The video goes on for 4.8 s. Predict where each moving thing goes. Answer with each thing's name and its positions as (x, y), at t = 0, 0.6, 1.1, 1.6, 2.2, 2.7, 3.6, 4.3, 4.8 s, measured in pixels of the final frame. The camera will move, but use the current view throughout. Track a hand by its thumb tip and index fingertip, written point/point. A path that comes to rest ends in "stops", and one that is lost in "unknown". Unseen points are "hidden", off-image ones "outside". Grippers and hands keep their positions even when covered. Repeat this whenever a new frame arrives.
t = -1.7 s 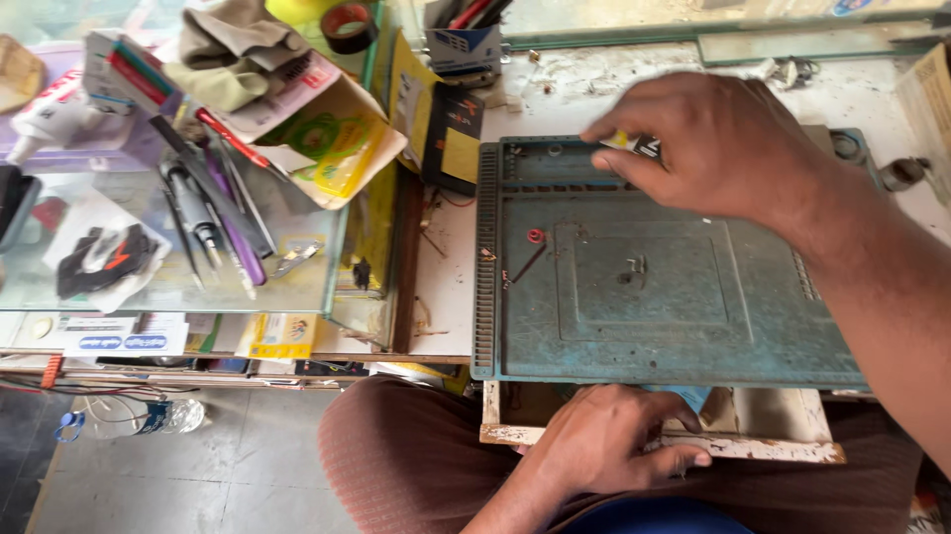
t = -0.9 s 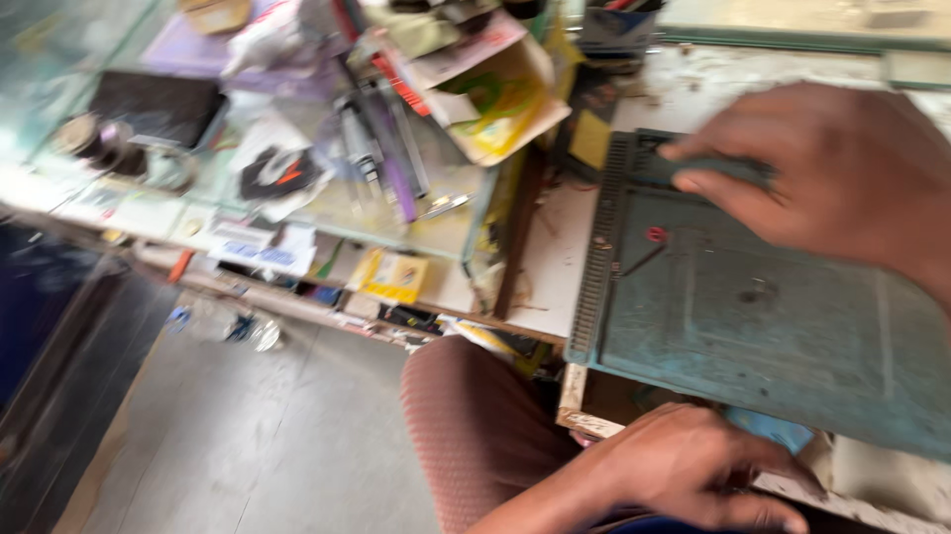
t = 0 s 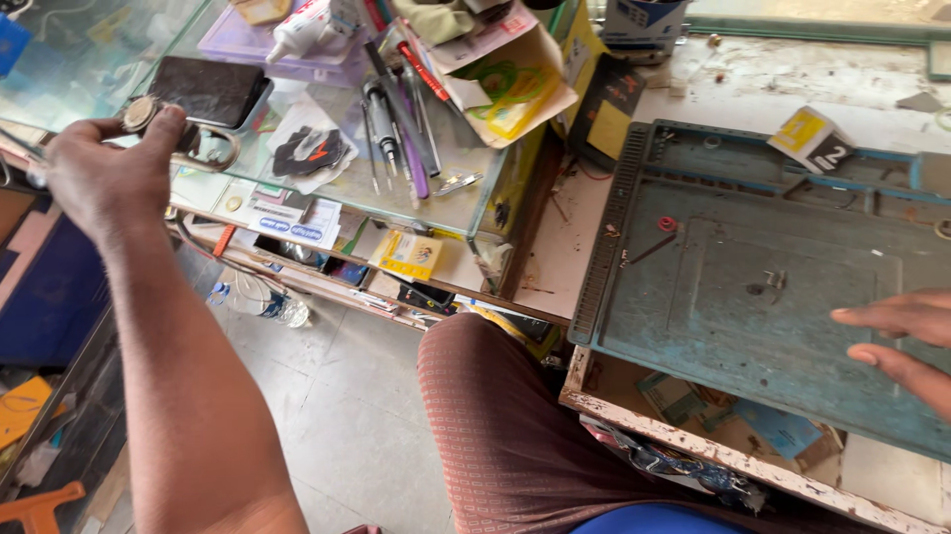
small round speaker magnet: (153, 120) (101, 64) (731, 283) (755, 203) (729, 247) (725, 206) (645, 224) (785, 190) (805, 215)
left hand: (180, 114)/(126, 137) (144, 66)/(92, 83) (734, 324)/(693, 252) (763, 225)/(739, 208) (633, 192)/(619, 188) (784, 484)/(786, 448) (792, 471)/(773, 438) (793, 458)/(792, 428) (787, 441)/(768, 408)
right hand: (855, 357)/(834, 315) (826, 377)/(806, 338) (785, 333)/(759, 248) (767, 248)/(771, 177) (730, 279)/(720, 213) (725, 240)/(719, 176) (642, 258)/(629, 201) (788, 225)/(786, 161) (817, 242)/(811, 191)

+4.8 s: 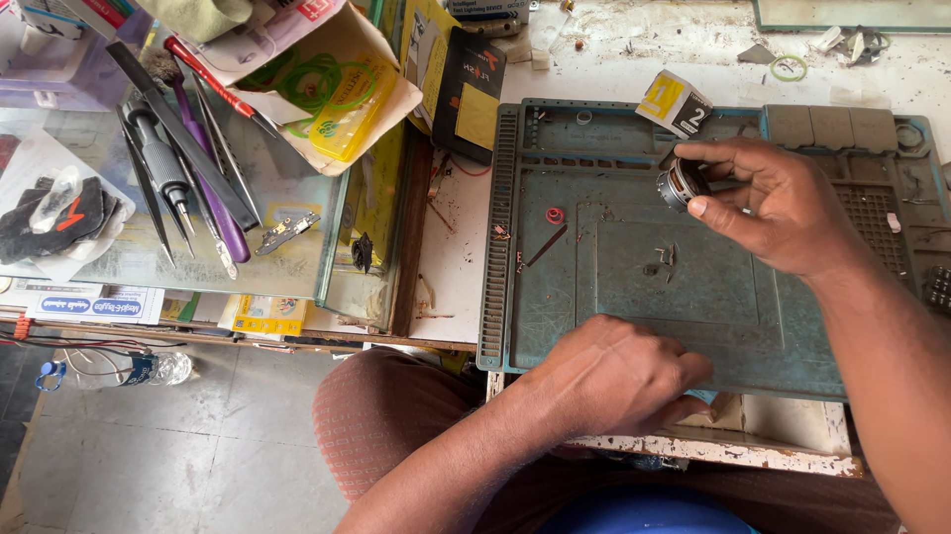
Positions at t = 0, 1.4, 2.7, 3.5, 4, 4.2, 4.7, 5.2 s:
small round speaker magnet: (681, 182) (714, 175) (702, 200) stops
left hand: (703, 415)/(680, 383) (518, 257)/(507, 254) (518, 283)/(506, 277) (516, 291)/(504, 282) (518, 311)/(510, 301) (518, 321)/(515, 311) (520, 315)/(510, 300) (520, 315)/(509, 302)
right hand: (694, 207)/(682, 156) (717, 190)/(713, 144) (680, 233)/(679, 173) (695, 207)/(698, 156) (705, 198)/(705, 153) (705, 196)/(703, 155) (704, 198)/(698, 167) (705, 197)/(701, 168)

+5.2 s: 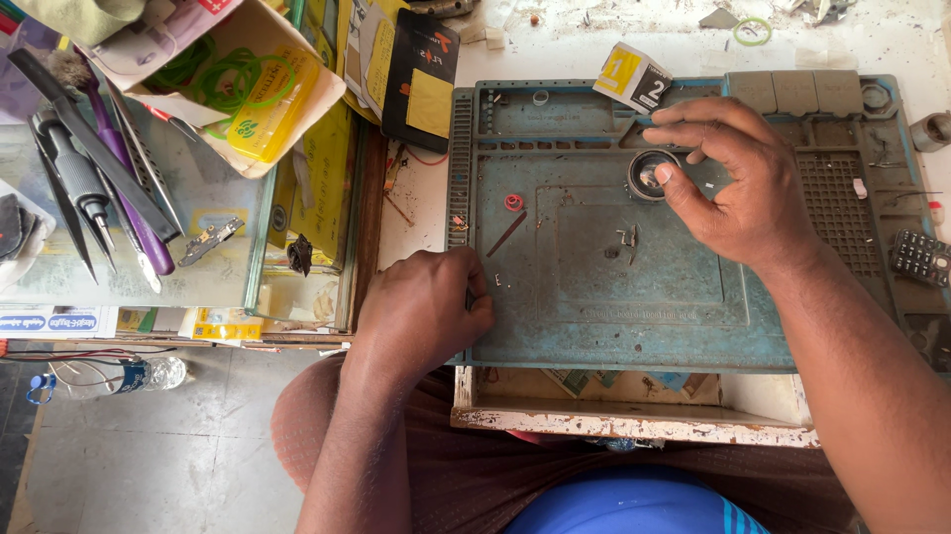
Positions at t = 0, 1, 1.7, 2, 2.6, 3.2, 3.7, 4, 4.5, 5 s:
tiny metal pins and bits: hidden (610, 272) (612, 252) (607, 252) (606, 248) (604, 246) (605, 246) (606, 249) (612, 250) (617, 234)
left hand: (480, 301)/(469, 288) (608, 293)/(591, 288) (603, 266)/(598, 255) (600, 262)/(599, 257) (600, 262)/(596, 259) (598, 257)/(594, 246) (598, 258)/(597, 248) (598, 260)/(597, 249) (597, 263)/(596, 253) (494, 280)/(486, 266)
right hand: (660, 169)/(652, 140) (625, 275)/(619, 260) (628, 255)/(628, 249) (623, 257)/(623, 247) (622, 255)/(621, 241) (621, 255)/(622, 242) (620, 259)/(622, 243) (617, 262)/(623, 247) (626, 252)/(631, 244) (627, 234)/(631, 232)

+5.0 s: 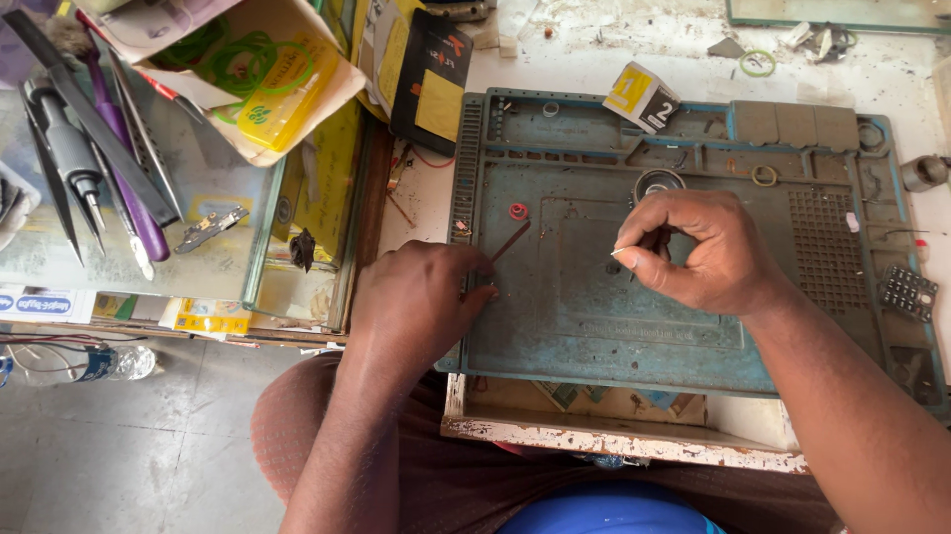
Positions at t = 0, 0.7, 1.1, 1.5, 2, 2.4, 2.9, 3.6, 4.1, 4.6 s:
tiny metal pins and bits: (617, 252) (619, 311) (606, 295) (589, 301) (580, 298) (575, 302) (573, 301) (576, 285) (559, 290) (564, 289)
left hand: (491, 290)/(483, 276) (610, 313)/(596, 298) (601, 304)/(597, 297) (595, 309)/(587, 305) (581, 301)/(572, 295) (577, 301)/(569, 297) (576, 300)/(565, 294) (578, 287)/(571, 279) (560, 283)/(547, 279) (570, 286)/(560, 282)
right hand: (626, 253)/(631, 252) (633, 315)/(635, 307) (622, 298)/(622, 288) (616, 304)/(615, 293) (681, 171)/(681, 160) (678, 166)/(680, 157) (670, 169)/(670, 161) (670, 196)/(683, 196) (605, 298)/(620, 280) (585, 291)/(603, 271)

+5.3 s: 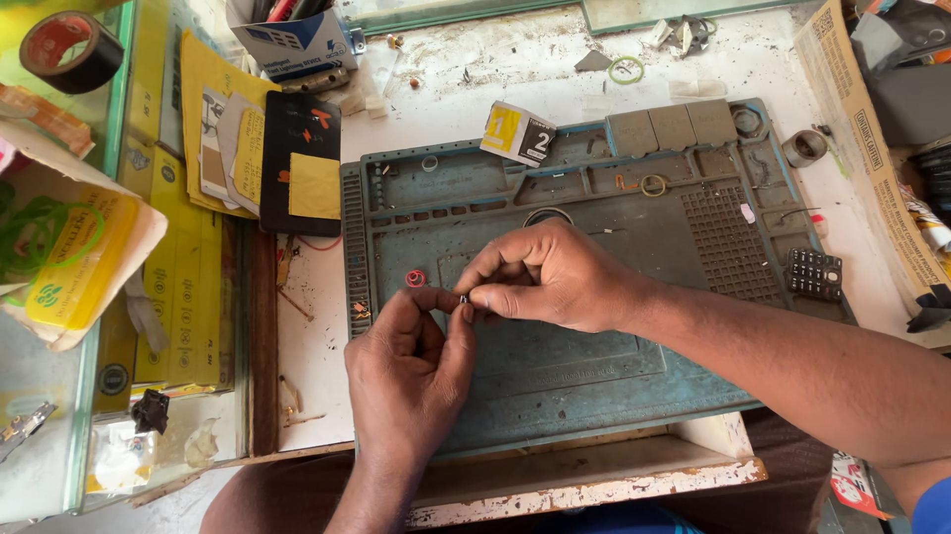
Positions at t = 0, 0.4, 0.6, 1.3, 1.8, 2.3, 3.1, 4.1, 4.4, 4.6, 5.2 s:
small round speaker magnet: (548, 223) (548, 223) (548, 223) (548, 223) (548, 223) (548, 223) (548, 223) (555, 222) (420, 217) (392, 225) (476, 207)
thin black strip: (414, 309) (414, 309) (414, 309) (414, 309) (414, 309) (414, 309) (414, 309) (429, 338) hidden hidden hidden
tiny metal pins and bits: (464, 298) (464, 291) hidden hidden hidden (22, 443) (6, 463) stops
left hand: (463, 313)/(453, 311) (458, 307)/(446, 305) (462, 314)/(450, 303) (453, 301)/(441, 299) (456, 303)/(439, 293) (464, 312)/(444, 280) (371, 297)/(367, 290) (418, 339)/(408, 337) (460, 365)/(449, 363) (480, 376)/(472, 372) (509, 406)/(520, 365)
right hand: (480, 302)/(460, 292) (473, 293)/(446, 282) (473, 303)/(449, 290) (513, 268)/(496, 255) (156, 394)/(101, 382) (52, 426)/outside (433, 224)/(422, 210) (566, 260)/(548, 196) (439, 259)/(409, 191) (418, 258)/(389, 195) (504, 240)/(470, 174)

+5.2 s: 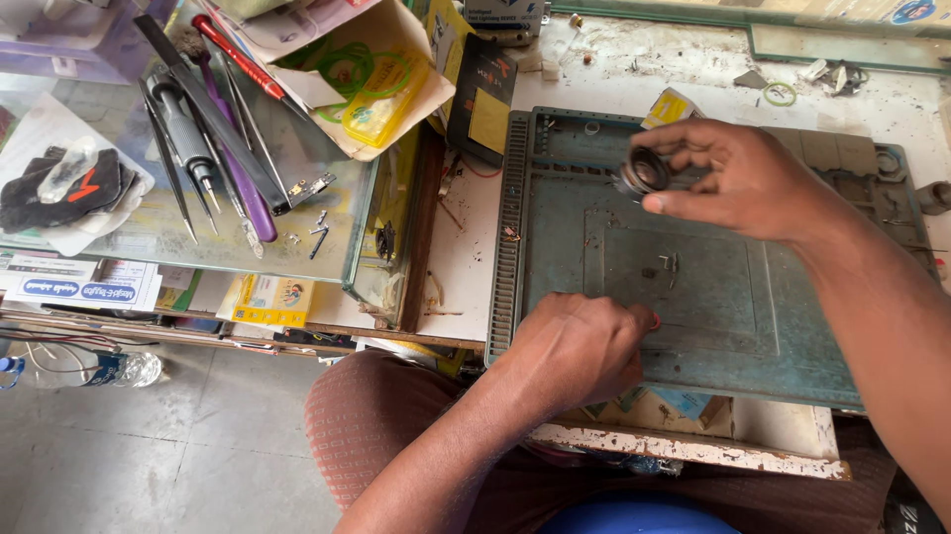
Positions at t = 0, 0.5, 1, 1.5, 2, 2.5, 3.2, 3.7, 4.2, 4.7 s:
small round speaker magnet: (642, 172) (734, 223) (728, 230) (733, 226) (770, 258) stops
left hand: (623, 356)/(639, 324) (508, 238)/(509, 225) (498, 224)/(488, 222) (604, 278)/(613, 265) (609, 303)/(604, 297) (598, 294)/(593, 274) (621, 289)/(610, 271) (592, 229)/(625, 226) (492, 192)/(592, 193) (509, 204)/(543, 224)
right hand: (654, 209)/(636, 146) (738, 260)/(735, 204) (727, 265)/(728, 209) (731, 257)/(733, 203) (738, 297)/(768, 232) (713, 322)/(722, 315) (777, 175)/(792, 166) unknown

